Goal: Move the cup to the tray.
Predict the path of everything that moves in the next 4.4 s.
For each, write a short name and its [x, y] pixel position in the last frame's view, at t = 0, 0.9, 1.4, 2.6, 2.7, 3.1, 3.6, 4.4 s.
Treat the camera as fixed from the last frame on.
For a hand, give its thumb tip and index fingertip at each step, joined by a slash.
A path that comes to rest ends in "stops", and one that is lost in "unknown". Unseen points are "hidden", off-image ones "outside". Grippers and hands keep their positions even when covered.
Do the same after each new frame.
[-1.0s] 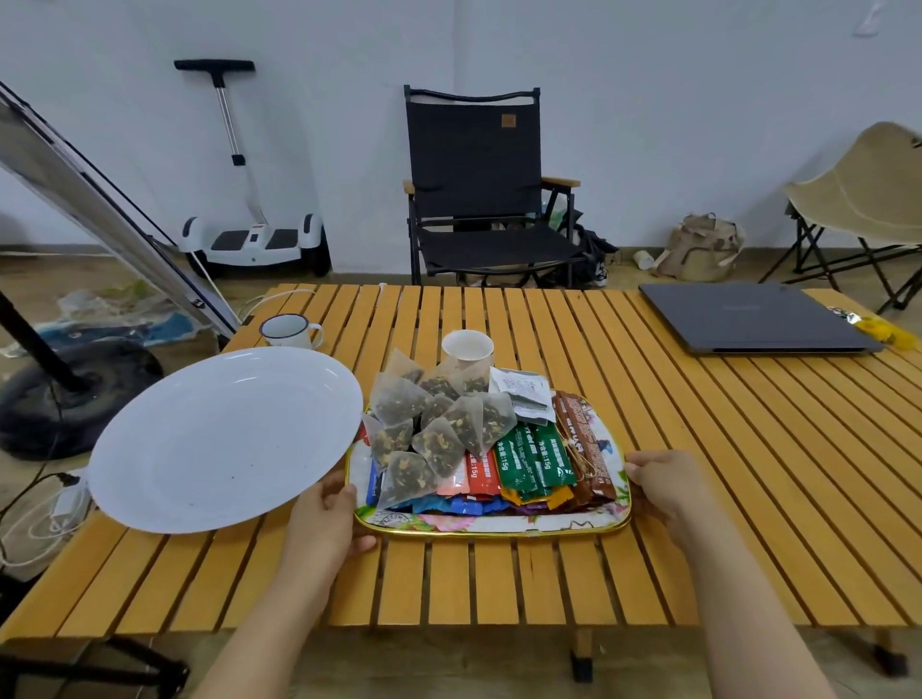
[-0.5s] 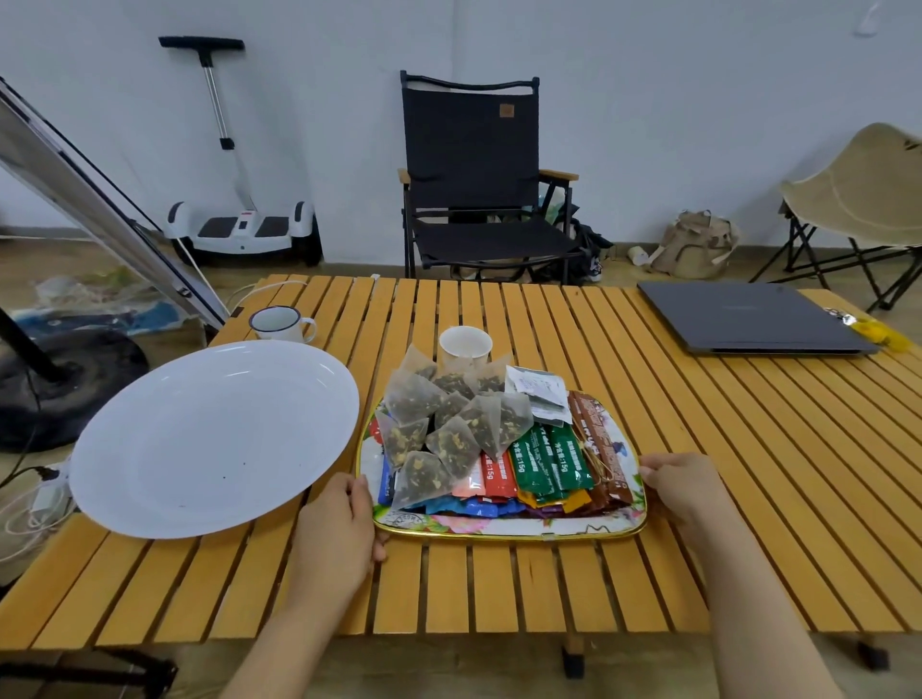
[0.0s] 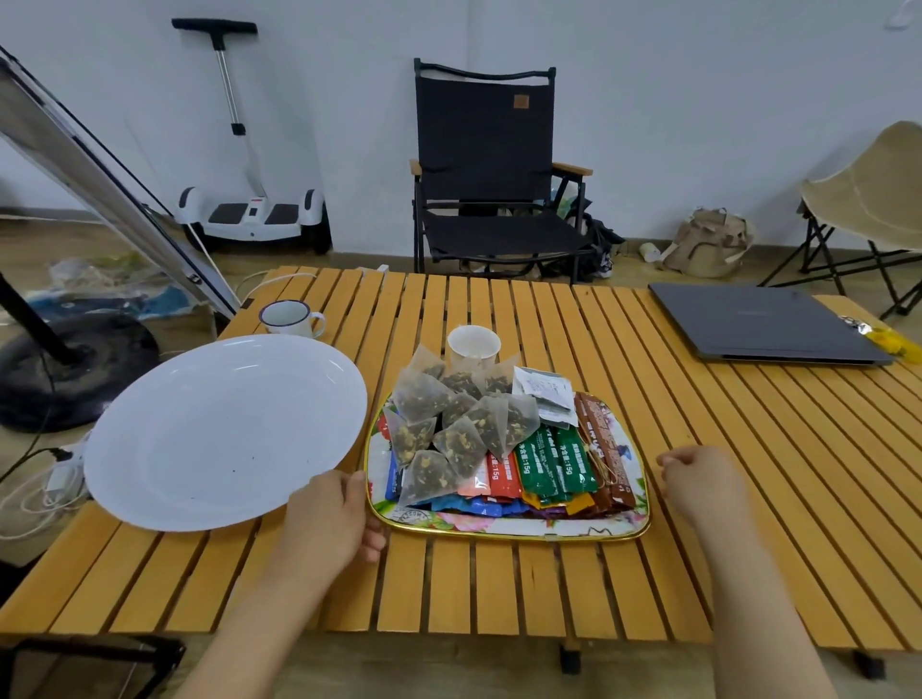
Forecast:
small white cup: [473, 346] [473, 348] [451, 351] [435, 354] stops
white enamel mug with blue rim: [287, 320] [287, 320] [287, 320] [292, 318] [290, 319] [292, 311] [406, 264] [485, 355]
left hand: [362, 466]/[373, 495] [422, 332]/[428, 332] [399, 348]/[425, 337] [311, 324]/[276, 288] [311, 330]/[273, 293] [304, 329]/[287, 294] [396, 282]/[393, 231] [405, 358]/[412, 358]
right hand: [671, 462]/[658, 463] [493, 340]/[495, 342] [471, 338]/[458, 336] [431, 299]/[428, 308] [401, 299]/[399, 308] [330, 317]/[325, 306] [440, 273]/[440, 274] [516, 360]/[508, 361]

